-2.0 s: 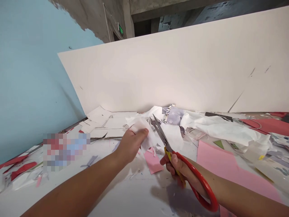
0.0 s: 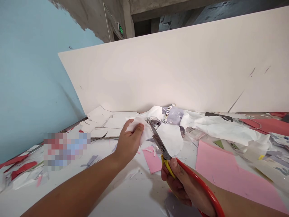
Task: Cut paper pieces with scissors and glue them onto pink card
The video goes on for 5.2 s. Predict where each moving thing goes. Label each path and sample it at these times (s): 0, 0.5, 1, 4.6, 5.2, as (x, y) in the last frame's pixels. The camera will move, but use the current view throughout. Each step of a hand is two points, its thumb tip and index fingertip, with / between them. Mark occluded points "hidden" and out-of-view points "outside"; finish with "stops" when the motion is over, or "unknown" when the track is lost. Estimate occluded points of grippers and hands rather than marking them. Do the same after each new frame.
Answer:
small white paper piece: (144, 128) (143, 129) (143, 129) (144, 132) (146, 134)
right hand: (170, 155)/(166, 180) (168, 158)/(172, 185) (166, 158)/(172, 187) (169, 162)/(167, 180) unknown

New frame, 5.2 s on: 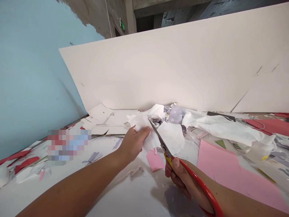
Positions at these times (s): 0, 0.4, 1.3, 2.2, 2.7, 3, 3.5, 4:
small white paper piece: (148, 132) (149, 134) (148, 134) (152, 140) (152, 141) (152, 141) (151, 140) (157, 155)
left hand: (149, 129)/(145, 137) (150, 129)/(146, 138) (147, 126)/(146, 134) (152, 131)/(150, 141) (151, 131)/(149, 142) (151, 131)/(149, 140) (149, 129)/(147, 139) (159, 148)/(158, 144)

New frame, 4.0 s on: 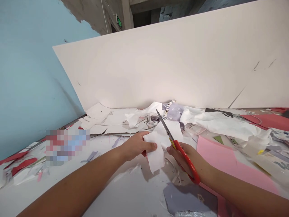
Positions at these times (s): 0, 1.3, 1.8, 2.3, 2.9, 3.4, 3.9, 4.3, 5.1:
scissors with red and yellow handles: hidden (175, 145) hidden hidden (186, 132) (182, 137) (184, 132) (186, 137) (178, 143)
small white paper piece: (155, 153) (154, 155) (153, 155) (154, 155) (162, 149) (156, 155) (157, 154) (168, 170) (152, 139)
left hand: (157, 146)/(156, 142) (150, 142)/(149, 147) (143, 137)/(147, 137) (150, 143)/(151, 138) (168, 158)/(165, 148) (160, 159)/(159, 150) (155, 138)/(155, 151) (171, 168)/(173, 154) (153, 136)/(152, 137)

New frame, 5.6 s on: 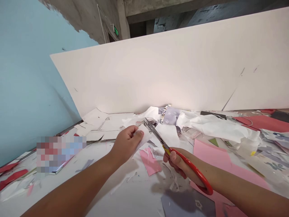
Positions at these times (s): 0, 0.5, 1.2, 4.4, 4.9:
scissors with red and yellow handles: (172, 153) (168, 157) (168, 156) (166, 156) (167, 148)
small white paper piece: (143, 136) (143, 134) (145, 135) (145, 137) (146, 150)
left hand: (142, 131)/(138, 140) (142, 131)/(137, 139) (143, 132)/(137, 141) (142, 133)/(136, 141) (143, 145)/(145, 146)
right hand: (170, 150)/(166, 165) (166, 158)/(167, 171) (164, 156)/(168, 172) (165, 156)/(167, 170) (162, 155)/(172, 158)

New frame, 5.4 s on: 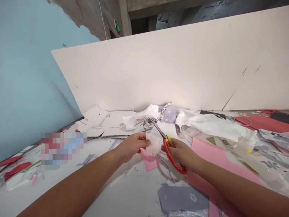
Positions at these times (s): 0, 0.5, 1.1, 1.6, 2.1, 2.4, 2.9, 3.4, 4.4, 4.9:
scissors with red and yellow handles: (166, 142) (172, 144) (170, 149) (169, 149) (168, 149) (176, 152) (175, 154) (182, 154) stops
small white paper piece: (154, 143) (148, 154) (151, 157) (151, 157) (150, 157) (150, 158) (151, 160) (152, 162) hidden hidden
small pink card: (149, 160) (149, 160) hidden hidden hidden hidden (147, 150) (147, 151) (144, 157) (133, 146)
left hand: (151, 143)/(151, 143) (143, 150)/(141, 150) (145, 154)/(143, 154) (149, 158)/(148, 147) (152, 163)/(149, 147) (147, 158)/(145, 143) (143, 157)/(148, 157) (145, 155)/(148, 157) (140, 153)/(143, 152) (128, 142)/(127, 141)
right hand: (163, 147)/(170, 150) (164, 148)/(170, 150) (163, 152)/(169, 153) (162, 152)/(169, 154) (163, 153)/(167, 153) (173, 155)/(178, 155) (174, 154)/(172, 150) (161, 166)/(155, 146) (169, 157)/(158, 149) (159, 176)/(154, 169)

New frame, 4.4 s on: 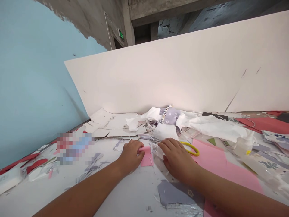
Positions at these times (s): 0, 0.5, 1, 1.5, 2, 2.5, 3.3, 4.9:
scissors with red and yellow handles: (182, 148) (182, 148) (182, 148) (182, 148) (182, 148) (176, 142) (184, 134) (184, 134)
small pink card: (145, 156) (135, 145) (132, 136) (133, 135) (135, 138) (146, 146) (151, 150) (166, 153)
large pink sheet: (219, 166) (219, 166) (219, 166) (219, 166) (219, 166) (221, 160) (231, 169) (231, 169)
purple flower-print paper piece: (180, 193) (180, 193) (180, 193) (180, 193) (190, 191) hidden hidden hidden
narrow pink paper strip: hidden hidden hidden hidden hidden (172, 187) (167, 183) hidden
left hand: (141, 152)/(145, 151) (131, 142)/(130, 140) (127, 137)/(125, 137) (129, 135)/(125, 133) (130, 137)/(127, 135) (139, 144)/(139, 140) (144, 151)/(145, 147) (157, 177)/(164, 160)
right hand: (168, 156)/(158, 149) (158, 172)/(154, 167) (140, 189)/(134, 166) (131, 156)/(132, 143) outside/(140, 201) (181, 179)/(171, 155) (174, 182)/(179, 194) (185, 151)/(179, 144)

